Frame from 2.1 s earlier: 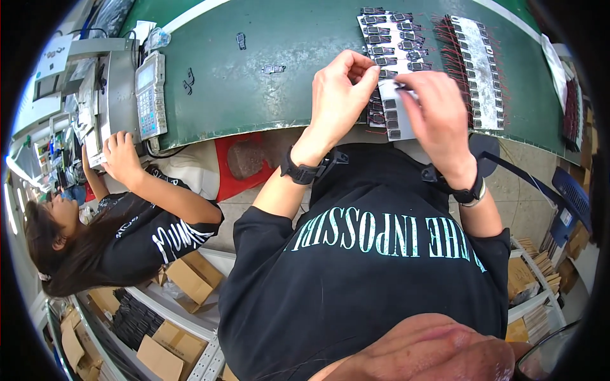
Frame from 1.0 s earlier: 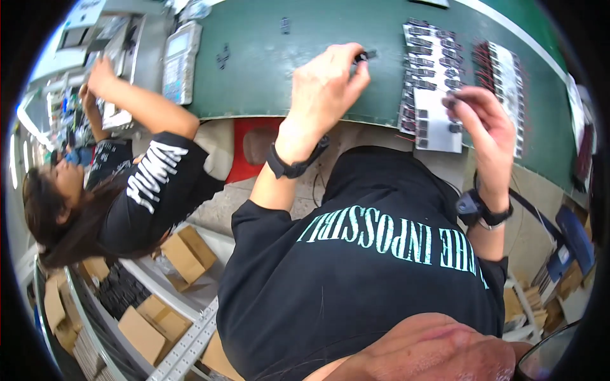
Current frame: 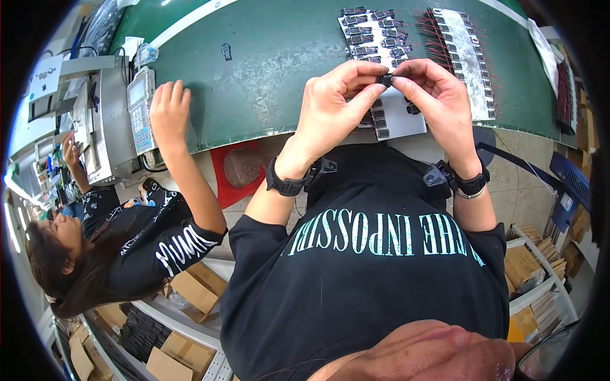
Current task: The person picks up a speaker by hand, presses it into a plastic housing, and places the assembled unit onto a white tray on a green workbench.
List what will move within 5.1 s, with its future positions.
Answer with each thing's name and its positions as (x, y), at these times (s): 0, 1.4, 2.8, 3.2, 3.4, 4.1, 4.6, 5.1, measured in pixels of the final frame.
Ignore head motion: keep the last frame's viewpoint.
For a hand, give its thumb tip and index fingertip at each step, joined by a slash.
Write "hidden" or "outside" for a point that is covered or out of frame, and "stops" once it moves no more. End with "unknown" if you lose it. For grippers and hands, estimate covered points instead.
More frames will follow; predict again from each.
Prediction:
small black speaker: (387, 80) (384, 97) (360, 92) (357, 98) (350, 95) (378, 82) stops
black plastic housing: (383, 80) (380, 98) (358, 94) (355, 100) (348, 97) (376, 83) stops
small black speaker: (377, 105) hidden (381, 127) (376, 133) (378, 130) (440, 74) (442, 79) (389, 85)
black plastic housing: (227, 51) (227, 51) (227, 51) (227, 51) (227, 51) (227, 51) (257, 51) (305, 55)
left hand: (379, 88)/(380, 71) (373, 99)/(378, 89) (351, 102)/(349, 93) (351, 109)/(348, 102) (344, 103)/(341, 97) (343, 74)/(335, 72) (230, 43)/(219, 47) (301, 45)/(296, 34)
right hand: (399, 84)/(394, 74) (389, 102)/(389, 86) (389, 131)/(386, 123) (385, 136)/(383, 128) (386, 136)/(380, 124) (448, 79)/(438, 68) (448, 84)/(442, 70) (400, 95)/(392, 85)

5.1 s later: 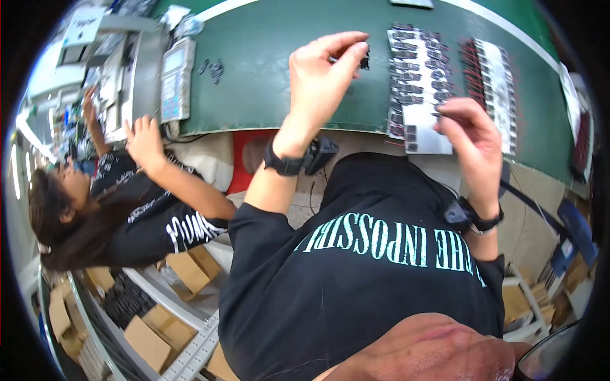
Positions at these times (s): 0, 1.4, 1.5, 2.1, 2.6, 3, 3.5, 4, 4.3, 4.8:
small black speaker: (438, 109) (440, 115) (440, 115) (449, 154) (452, 152) (454, 151) stops
black plastic housing: (363, 61) (439, 115) (439, 116) (453, 156) (455, 154) (457, 152) stops
small black speaker: (411, 130) (411, 130) (411, 130) (411, 130) (423, 125) (433, 121) (446, 117) (480, 121) (491, 123) (478, 135)
black plastic housing: hidden hidden hidden hidden hidden hidden (329, 66) (355, 66) stops
left hand: (364, 50)/(360, 39) (439, 120)/(445, 110) (437, 120)/(444, 112) (403, 95)/(397, 125) (323, 82)/(331, 85) (262, 60)/(223, 55) (349, 73)/(311, 39) (338, 57)/(341, 38) (339, 63)/(352, 52) (324, 45)/(333, 32)
right hand: (447, 121)/(442, 109) (457, 126)/(455, 111) (454, 128)/(452, 112) (467, 168)/(467, 160) (447, 155)/(447, 140) (429, 137)/(423, 122) (454, 126)/(452, 112) (490, 128)/(481, 116) (500, 129)/(494, 119) (488, 142)/(481, 126)

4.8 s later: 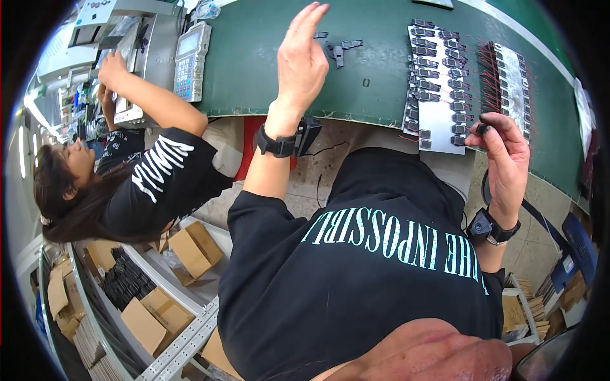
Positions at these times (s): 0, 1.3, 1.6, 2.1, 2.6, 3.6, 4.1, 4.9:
small black speaker: (481, 129) (443, 129) (442, 113) (442, 118) (449, 131) (450, 132) (434, 116) (447, 126)
black plastic housing: (352, 44) (431, 131) (431, 107) (439, 117) (446, 130) (447, 130) (432, 115) (444, 126)
small black speaker: (425, 134) (425, 134) (425, 134) (425, 134) (425, 134) (425, 134) (425, 134) (455, 146)
left hand: (321, 29)/(329, 16) (412, 124)/(424, 118) (423, 119)/(425, 97) (431, 125)/(435, 104) (438, 138)/(443, 117) (444, 137)/(447, 121) (420, 117)/(419, 108) (434, 127)/(432, 119)
right hand: (488, 130)/(481, 114) (451, 129)/(441, 126) (449, 118)/(443, 109) (453, 123)/(451, 115) (458, 135)/(454, 122) (454, 139)/(456, 124) (472, 140)/(474, 123) (463, 156)/(465, 142)

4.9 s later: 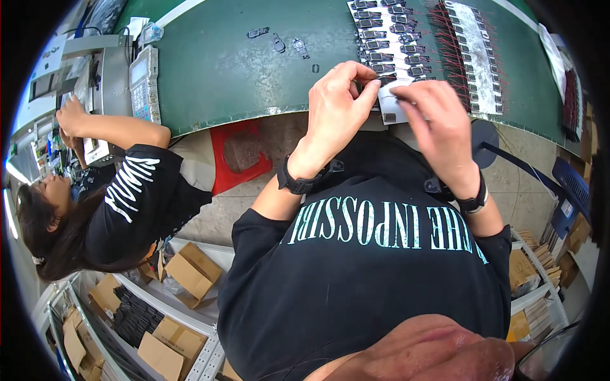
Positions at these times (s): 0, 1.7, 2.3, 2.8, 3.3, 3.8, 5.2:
small black speaker: (387, 80) hidden hidden hidden hidden hidden (336, 48)
black plastic housing: (384, 81) hidden hidden hidden hidden hidden (334, 49)
small black speaker: (399, 96) (320, 24) (329, 31) (327, 28) (321, 25) (322, 26) (417, 6)
black plastic housing: (300, 48) (321, 27) (330, 33) (328, 30) (318, 27) (310, 29) hidden
left hand: (374, 84)/(370, 78) (318, 34)/(323, 24) (321, 37)/(332, 30) (317, 33)/(324, 32) (306, 29)/(313, 31) (297, 30)/(307, 34) (79, 101)/(82, 99)
right hand: (409, 103)/(405, 87) (340, 30)/(336, 22) (344, 33)/(339, 27) (345, 39)/(344, 27) (348, 36)/(343, 23) (355, 30)/(349, 18) (439, 15)/(425, 4)

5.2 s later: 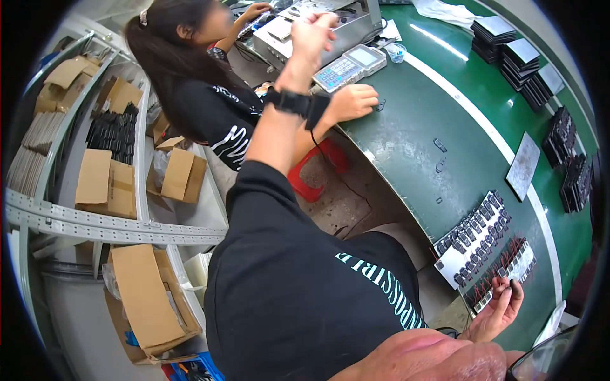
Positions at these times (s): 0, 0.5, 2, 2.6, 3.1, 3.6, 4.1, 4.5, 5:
small black speaker: (506, 283) (502, 289) (476, 271) (469, 264) (465, 242) (466, 244) (463, 250) (460, 262) (439, 254)
black plastic housing: (440, 145) (440, 145) (440, 145) (437, 148) (463, 236) (464, 240) (462, 249) (459, 261) (438, 253)
left hand: (335, 21)/(336, 24) (292, 41)/(286, 42) (431, 152)/(438, 146) (429, 148)/(432, 141) (454, 227)/(467, 225) (453, 240)/(466, 230) (455, 249)/(466, 242) (452, 262)/(462, 254) (438, 250)/(437, 248)
right hand: (507, 293)/(511, 281) (501, 297)/(505, 286) (475, 275)/(480, 267) (472, 270)/(476, 263) (469, 249)/(469, 241) (470, 252)/(474, 245) (466, 256)/(470, 248) (460, 266)/(470, 254) (447, 283)/(461, 270)

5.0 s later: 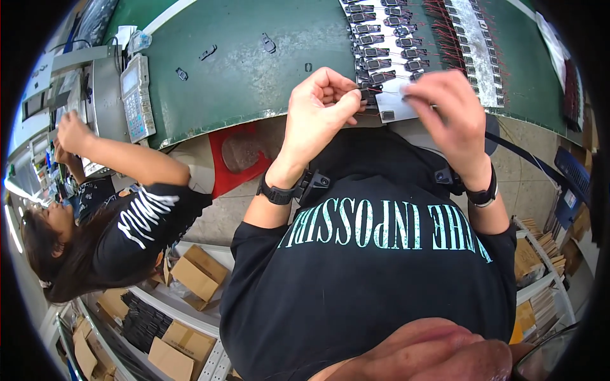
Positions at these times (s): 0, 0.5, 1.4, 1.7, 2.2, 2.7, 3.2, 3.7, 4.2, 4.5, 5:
small black speaker: (367, 95) (382, 78) (373, 79) (373, 79) (373, 79) (373, 79) (373, 79) hidden hidden hidden hidden
black plastic housing: (365, 95) (380, 79) (371, 79) (371, 79) (371, 79) (371, 79) (371, 79) hidden hidden hidden hidden
black plastic housing: (268, 43) (268, 43) (258, 38) (252, 44) (258, 43) (344, 48) (355, 50) (362, 62) (364, 66) (372, 71) (379, 79)
small black speaker: (388, 115) (395, 102) (410, 74) (434, 55) (415, 51) (350, 44) (358, 42) (365, 60) (367, 64) (373, 69) (382, 79)
left hand: (361, 92)/(359, 92) (370, 84)/(360, 80) (265, 43)/(248, 45) (258, 53)/(246, 49) (264, 49)/(254, 43) (341, 61)/(335, 36) (345, 62)/(344, 41) (354, 70)/(359, 52) (357, 74)/(362, 55) (363, 79)/(368, 62) (371, 88)/(369, 74)
right hand: (412, 105)/(406, 81) (393, 118)/(383, 101) (417, 76)/(406, 68) (438, 55)/(421, 43) (423, 50)/(410, 39) (367, 46)/(358, 35) (379, 49)/(371, 34) (396, 73)/(373, 58) (400, 81)/(377, 65) (401, 83)/(382, 72) (396, 87)/(388, 68)

